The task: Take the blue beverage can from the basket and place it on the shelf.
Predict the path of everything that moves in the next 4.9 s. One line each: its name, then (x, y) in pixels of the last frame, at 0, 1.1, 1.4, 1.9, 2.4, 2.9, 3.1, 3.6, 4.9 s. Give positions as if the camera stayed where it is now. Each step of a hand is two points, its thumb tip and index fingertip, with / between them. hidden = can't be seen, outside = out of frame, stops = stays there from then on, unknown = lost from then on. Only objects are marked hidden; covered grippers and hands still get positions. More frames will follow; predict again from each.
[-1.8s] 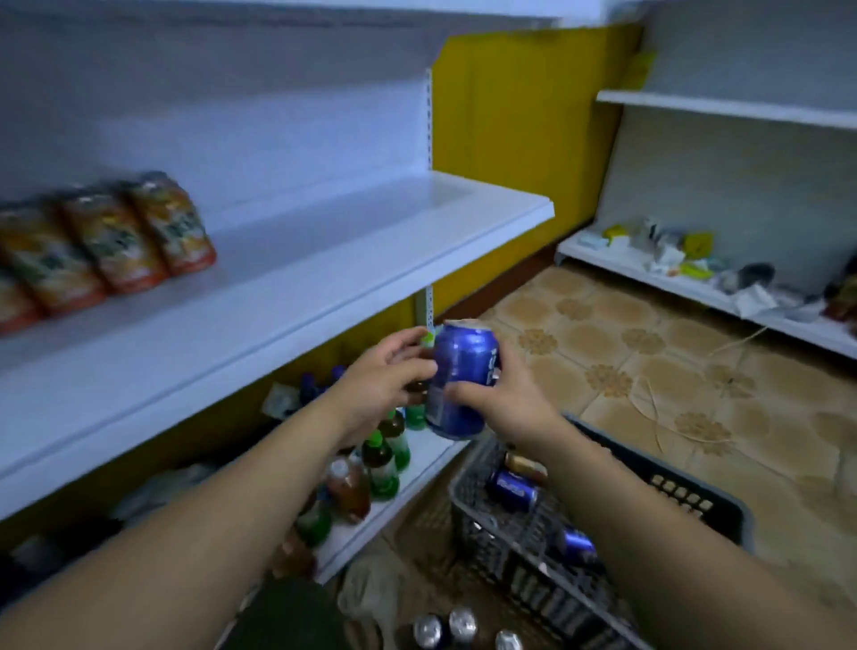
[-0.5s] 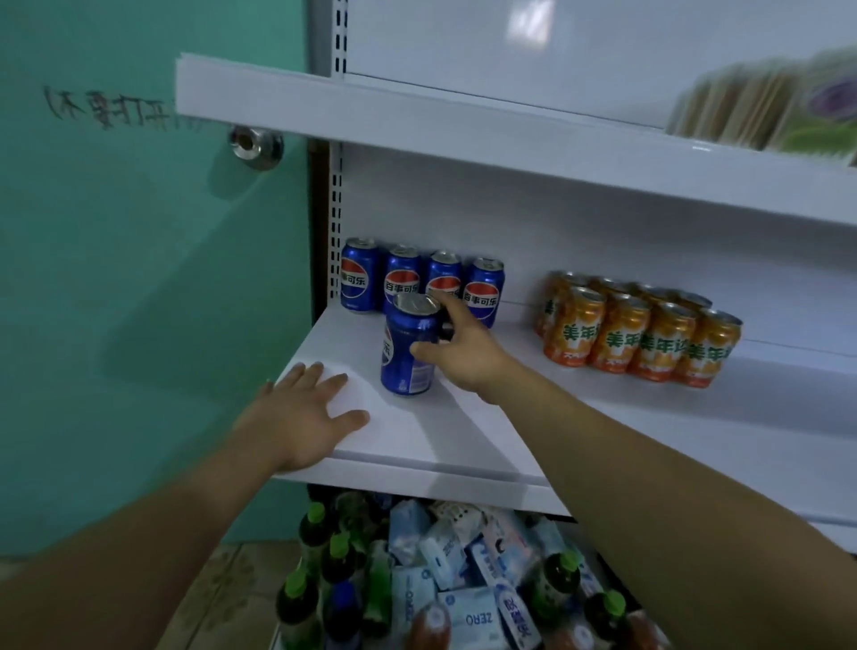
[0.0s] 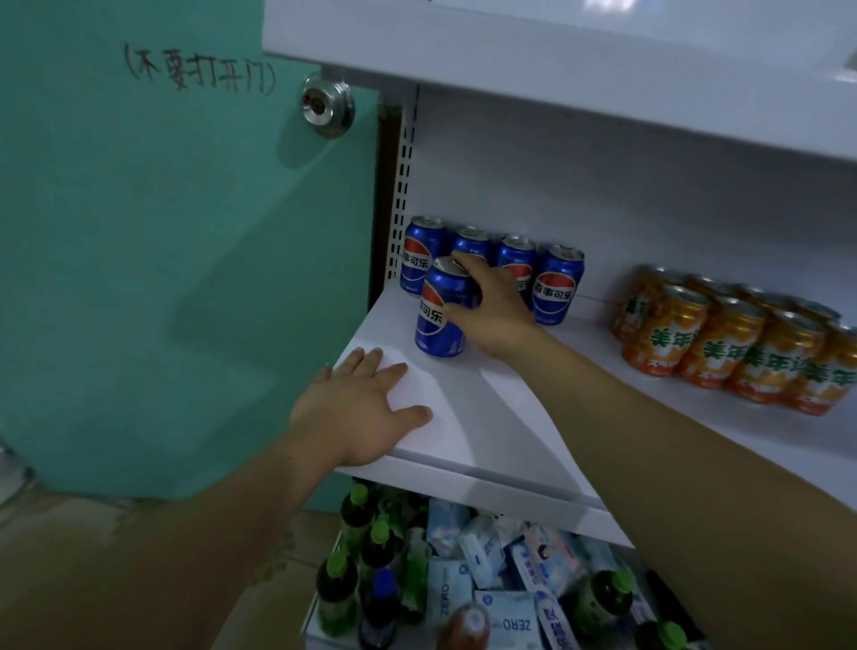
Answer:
blue Pepsi can: (443, 308) (413, 274) stops
blue Pepsi can: outside outside outside outside outside outside outside outside (757, 492)
left hand: (426, 404)/(403, 354) (426, 404)/(402, 354) (425, 404)/(399, 355) outside outside outside outside outside (512, 438)/(480, 389)
right hand: (447, 305)/(454, 251) (419, 276)/(433, 229) (498, 313)/(518, 275) outside unknown

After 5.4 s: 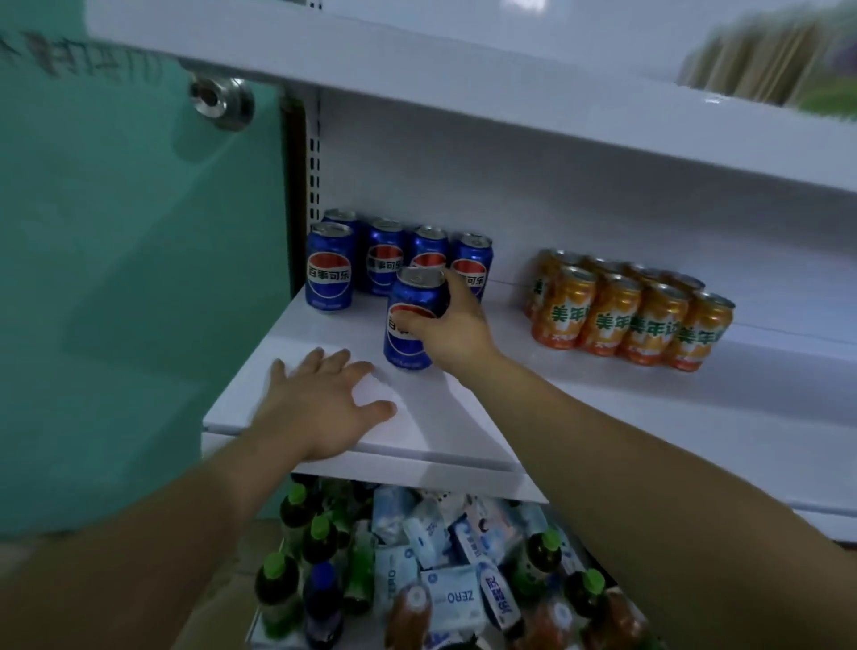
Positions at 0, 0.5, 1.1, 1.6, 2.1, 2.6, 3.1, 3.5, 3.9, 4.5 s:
blue Pepsi can: (415, 319) (377, 275) stops
orange Mirinda can: outside outside outside outside outside outside outside outside outside (810, 474)
left hand: (393, 398)/(372, 353) (391, 399)/(370, 352) (392, 400)/(364, 357) outside outside outside outside outside outside (647, 463)/(606, 405)
right hand: (394, 315)/(421, 278) (359, 268)/(390, 241) (538, 351)/(554, 331) outside outside outside outside outside outside (785, 437)/(829, 386)

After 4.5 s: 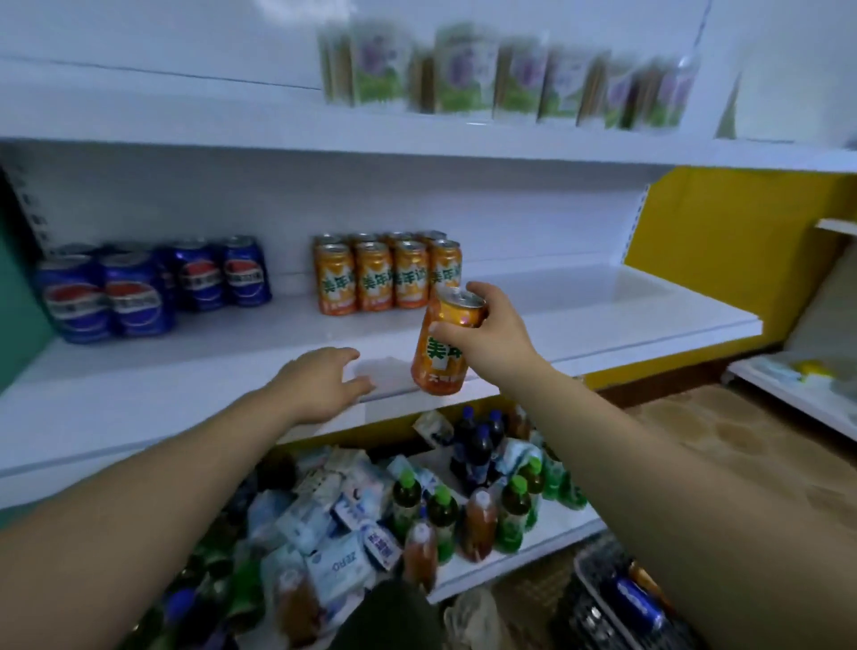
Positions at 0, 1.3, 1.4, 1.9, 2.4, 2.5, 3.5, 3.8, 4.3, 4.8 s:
orange Mirinda can: (447, 340) (338, 295) stops
blue Pepsi can: outside outside outside outside outside outside outside outside (778, 560) (660, 400)
left hand: (378, 375)/(357, 345) (320, 388)/(301, 354) (320, 389)/(301, 355) (416, 385)/(394, 349) (715, 636)/(692, 578) outside/(702, 599) outside outside (775, 547)/(755, 523) (667, 411)/(633, 341)
right hand: (430, 322)/(464, 281) (333, 286)/(348, 254) (333, 285)/(350, 255) (492, 321)/(524, 291) (807, 560)/(851, 545) (827, 608)/outside outside outside (809, 578)/(788, 570) (643, 386)/(656, 346)

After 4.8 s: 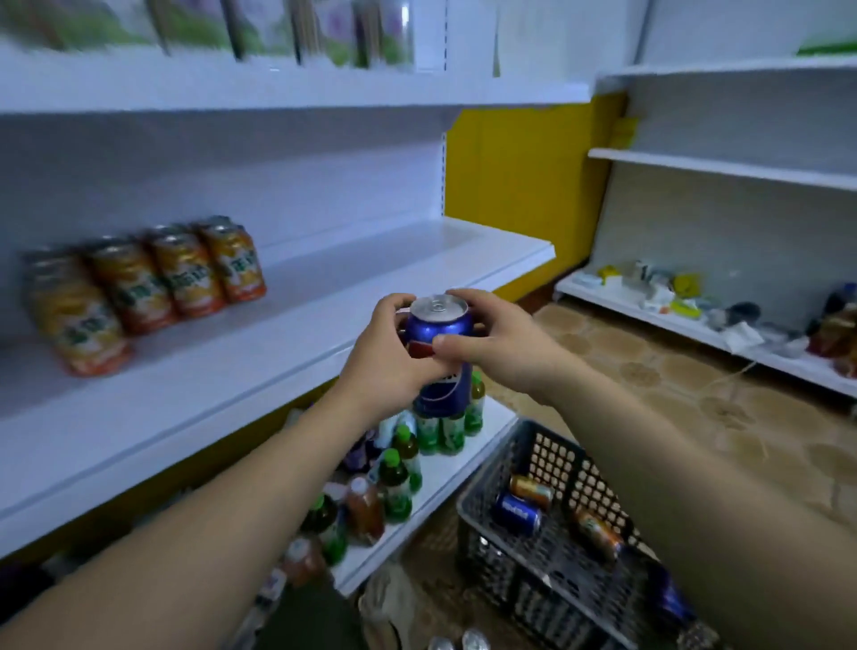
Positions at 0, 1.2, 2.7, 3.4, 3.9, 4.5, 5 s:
blue Pepsi can: (439, 354) outside outside stops
blue Pepsi can: (490, 546) (490, 546) (490, 546) (490, 546) (490, 546) (500, 528) (532, 438)
left hand: (458, 359)/(419, 297) outside (205, 438)/(195, 389) (577, 551)/(561, 520) (511, 526)/(507, 501) (496, 539)/(502, 516) (533, 427)/(521, 418)
right hand: (429, 343)/(440, 296) outside (244, 348)/(286, 301) (656, 506)/(676, 500) (557, 535)/(567, 532) (494, 541)/(502, 521) (524, 454)/(540, 423)

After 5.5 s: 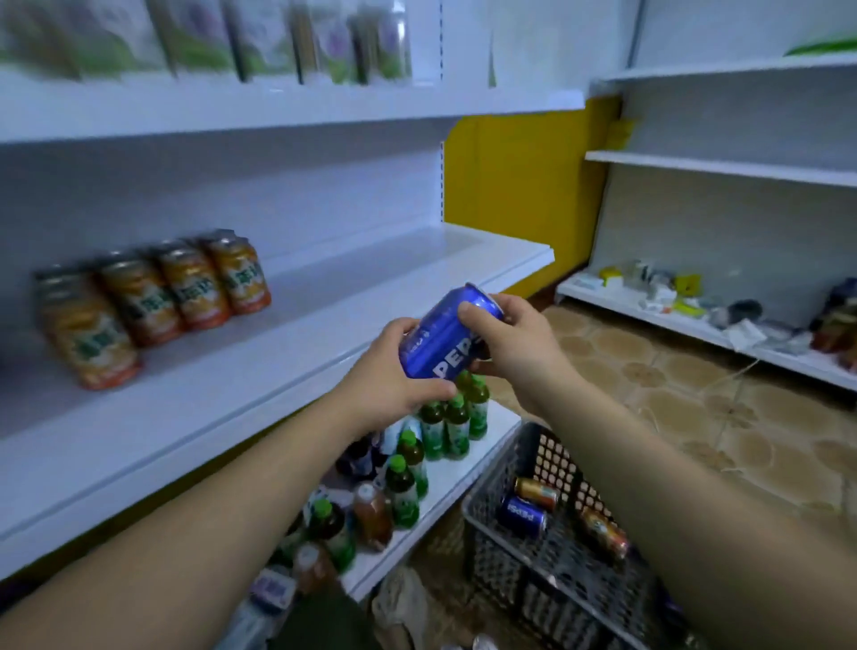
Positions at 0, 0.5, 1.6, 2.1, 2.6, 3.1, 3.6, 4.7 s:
blue Pepsi can: (450, 336) (133, 403) outside outside stops
orange Mirinda can: (604, 532) (604, 532) (604, 532) (604, 532) (604, 532) (604, 532) (604, 532) (574, 517)
left hand: (460, 391)/(432, 334) (154, 454)/(151, 397) outside outside outside (526, 486)/(504, 435) (609, 531)/(589, 502) (569, 505)/(548, 498)
right hand: (456, 306)/(470, 300) (98, 364)/(127, 308) outside outside (68, 364)/(89, 312) (584, 416)/(607, 379) (691, 525)/(703, 517) (579, 529)/(585, 536)

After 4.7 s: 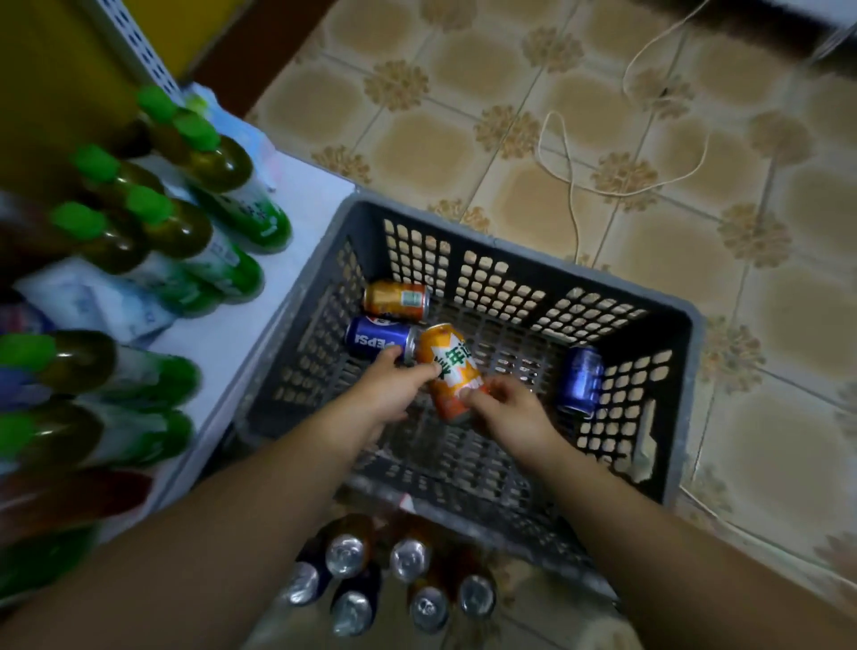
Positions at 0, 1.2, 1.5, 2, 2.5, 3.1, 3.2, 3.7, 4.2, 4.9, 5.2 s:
blue Pepsi can: (580, 381) (580, 381) (580, 381) (580, 381) (580, 381) (580, 381) (580, 381) (580, 381) (583, 381) (546, 401) (522, 346)

